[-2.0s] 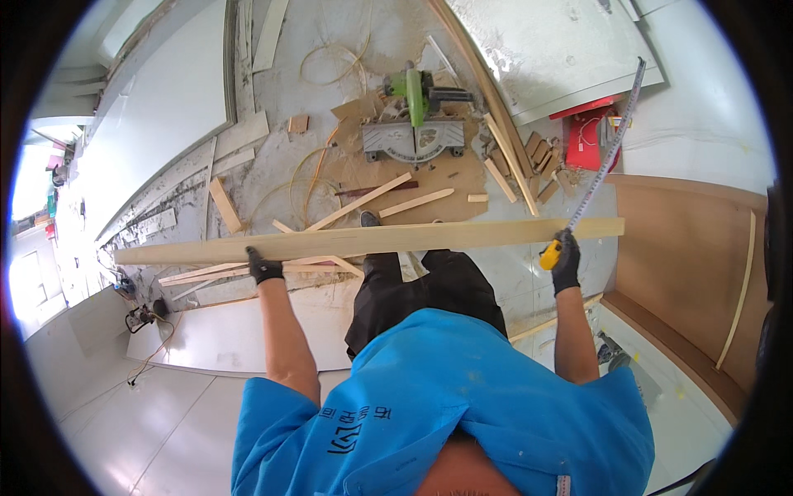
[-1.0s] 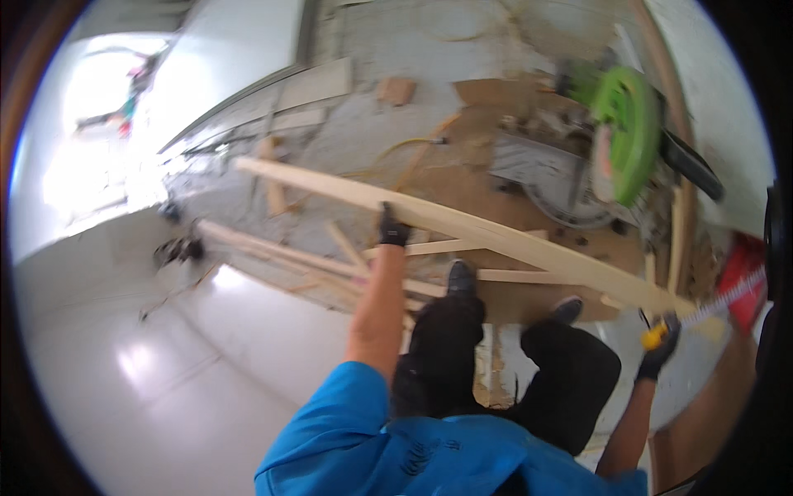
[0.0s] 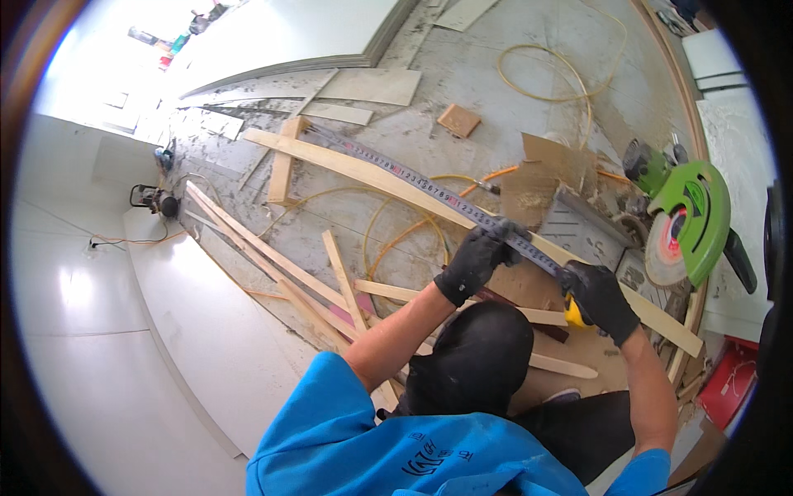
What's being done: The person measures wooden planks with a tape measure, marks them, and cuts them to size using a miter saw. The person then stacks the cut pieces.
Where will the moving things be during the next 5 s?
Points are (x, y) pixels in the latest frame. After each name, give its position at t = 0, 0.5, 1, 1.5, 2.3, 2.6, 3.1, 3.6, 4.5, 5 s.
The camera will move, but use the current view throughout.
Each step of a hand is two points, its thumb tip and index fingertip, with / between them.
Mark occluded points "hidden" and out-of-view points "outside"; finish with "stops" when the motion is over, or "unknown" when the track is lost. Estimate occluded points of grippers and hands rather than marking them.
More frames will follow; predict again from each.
wide wooden plank: (428, 198) (428, 198) (428, 198) (478, 226) (531, 244) (527, 242) (566, 231) (570, 229) (567, 225) (566, 222)
yellow tape measure: (576, 312) (614, 336) (502, 273) (509, 283) (636, 325) (634, 322) (649, 334) (654, 326) (660, 329) (660, 330)
left hand: (505, 228)/(519, 233) (349, 179)/(358, 181) (454, 241)/(458, 232) (466, 229)/(466, 231) (439, 225)/(434, 192) (432, 212)/(451, 182) (482, 187)/(503, 169) (487, 186)/(507, 168) (514, 208)/(537, 186) (515, 209)/(533, 191)
right hand: (575, 290)/(571, 283) (600, 318)/(600, 317) (491, 255)/(488, 251) (513, 267)/(513, 266) (635, 302)/(649, 293) (638, 299)/(651, 292) (658, 309)/(670, 308) (662, 303)/(673, 301) (669, 306)/(679, 304) (669, 306)/(678, 305)

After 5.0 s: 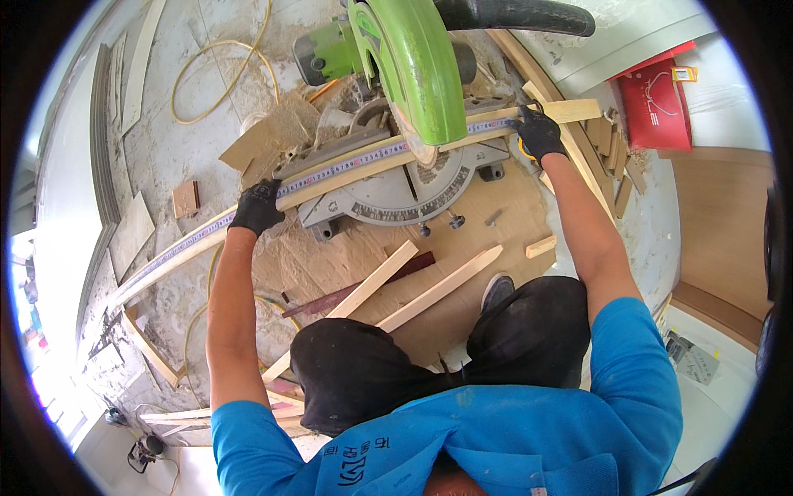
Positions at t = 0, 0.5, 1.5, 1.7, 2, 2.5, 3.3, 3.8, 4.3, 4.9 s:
wide wooden plank: (322, 177) (322, 178) (316, 177) (299, 187) (318, 176) (313, 179) (301, 182) (246, 226) (264, 273) (298, 290)
yellow tape measure: (525, 148) (523, 147) (263, 258) (248, 255) (264, 247) (269, 245) (281, 244) (284, 268) (326, 328) (278, 349)
green miter saw: (411, 81) (411, 81) (411, 81) (411, 81) (410, 66) (420, 119) (424, 143) (408, 80) (403, 74) (403, 74)
left hand: (279, 214)/(278, 183) (277, 215)/(278, 182) (290, 207)/(291, 170) (282, 208)/(283, 177) (296, 206)/(293, 171) (292, 208)/(286, 173) (288, 208)/(284, 174) (280, 227)/(276, 197) (308, 276)/(306, 242) (324, 313)/(328, 295)
right hand: (510, 120)/(521, 109) (508, 121)/(520, 108) (312, 225)/(316, 220) (309, 250)/(292, 219) (506, 78)/(506, 16) (508, 130)/(495, 96) (490, 193)/(494, 171) (487, 66)/(480, 25) (539, 205)/(526, 193) (463, 263)/(460, 262)

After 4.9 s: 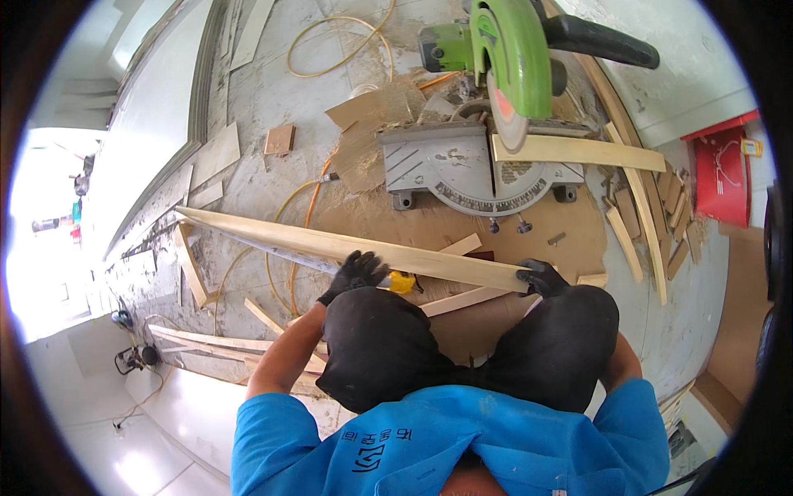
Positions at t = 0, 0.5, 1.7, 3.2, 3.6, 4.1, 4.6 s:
wide wooden plank: (359, 250) (348, 253) (115, 409) outside hidden hidden outside
left hand: (375, 281)/(385, 266) (328, 282)/(330, 267) (264, 475)/(298, 432) unknown

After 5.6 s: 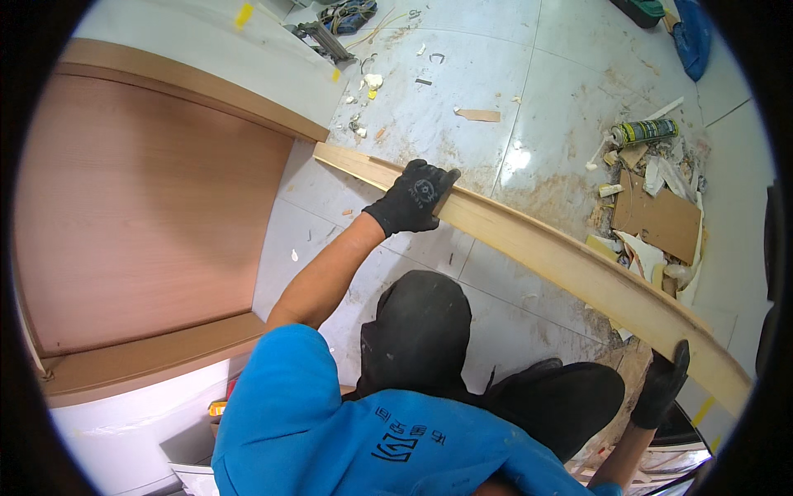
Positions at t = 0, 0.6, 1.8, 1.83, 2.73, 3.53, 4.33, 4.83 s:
wide wooden plank: (533, 248) (636, 274) (630, 270) (630, 270) (619, 255) (644, 275) stops
thin wooden strip: (545, 227) hidden hidden hidden hidden hidden (593, 250) (594, 253)
left hand: (433, 215)/(456, 172) (437, 194)/(464, 164) (586, 267)/(625, 232) (587, 266)/(624, 231) (589, 252)/(614, 228) (627, 276)/(653, 255) (624, 278)/(649, 249) (628, 277)/(649, 246)
right hand: (661, 354)/(675, 342) (692, 329)/(687, 312) (670, 300)/(657, 286) (670, 300)/(656, 287) (700, 332)/(707, 309) (701, 329)/(708, 306) (702, 327)/(709, 313) (703, 327)/(708, 314)

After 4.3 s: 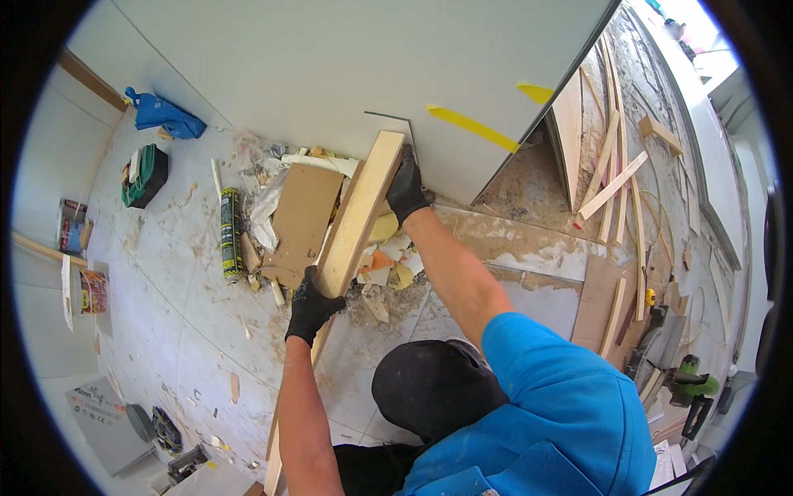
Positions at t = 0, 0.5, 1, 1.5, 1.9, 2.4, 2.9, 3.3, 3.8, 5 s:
wide wooden plank: (328, 285) (327, 283) (305, 269) (305, 260) (308, 208) stops
thin wooden strip: (325, 330) (325, 334) (343, 289) (343, 288) (349, 276) (346, 287) (359, 269) (358, 266) (359, 274) (434, 349)
left hand: (343, 302)/(315, 268) (338, 302)/(312, 269) (319, 292)/(292, 262) (318, 279)/(287, 252) (394, 118)/(384, 135) (394, 123)/(386, 132) (395, 119)/(384, 133) (394, 131)/(386, 137) (392, 121)/(382, 132) (397, 120)/(383, 132)
right hand: (407, 147)/(390, 139) (404, 147)/(389, 143) (402, 145)/(391, 150) (398, 148)/(391, 152) (391, 152)/(387, 155) (387, 154)/(386, 158) (387, 151)/(387, 154) (382, 145)/(382, 143) (395, 145)/(397, 147) (416, 140)/(403, 119)

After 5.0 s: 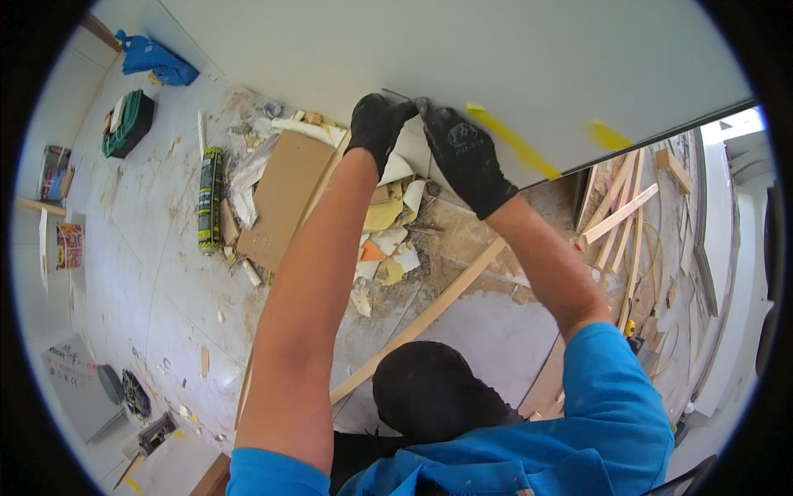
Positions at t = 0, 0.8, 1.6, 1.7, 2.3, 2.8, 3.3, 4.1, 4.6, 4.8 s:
wide wooden plank: (297, 236) (297, 236) (240, 389) (244, 397) (263, 420) (275, 422) (285, 422) (313, 326) (307, 298) (306, 300)
left hand: (420, 106)/(399, 115) (346, 185)/(311, 167) (334, 284)/(303, 262) (339, 289)/(311, 269) (366, 307)/(346, 281) (385, 305)/(359, 270) (397, 310)/(378, 282) (347, 294)/(322, 271) (339, 284)/(310, 262) (347, 277)/(308, 240)
right hand: (440, 135)/(430, 109) (442, 138)/(433, 111) (487, 108)/(469, 91) (484, 107)/(467, 89) (475, 106)/(457, 88) (483, 100)/(461, 87) (487, 100)/(459, 89) (451, 128)/(435, 106) stops

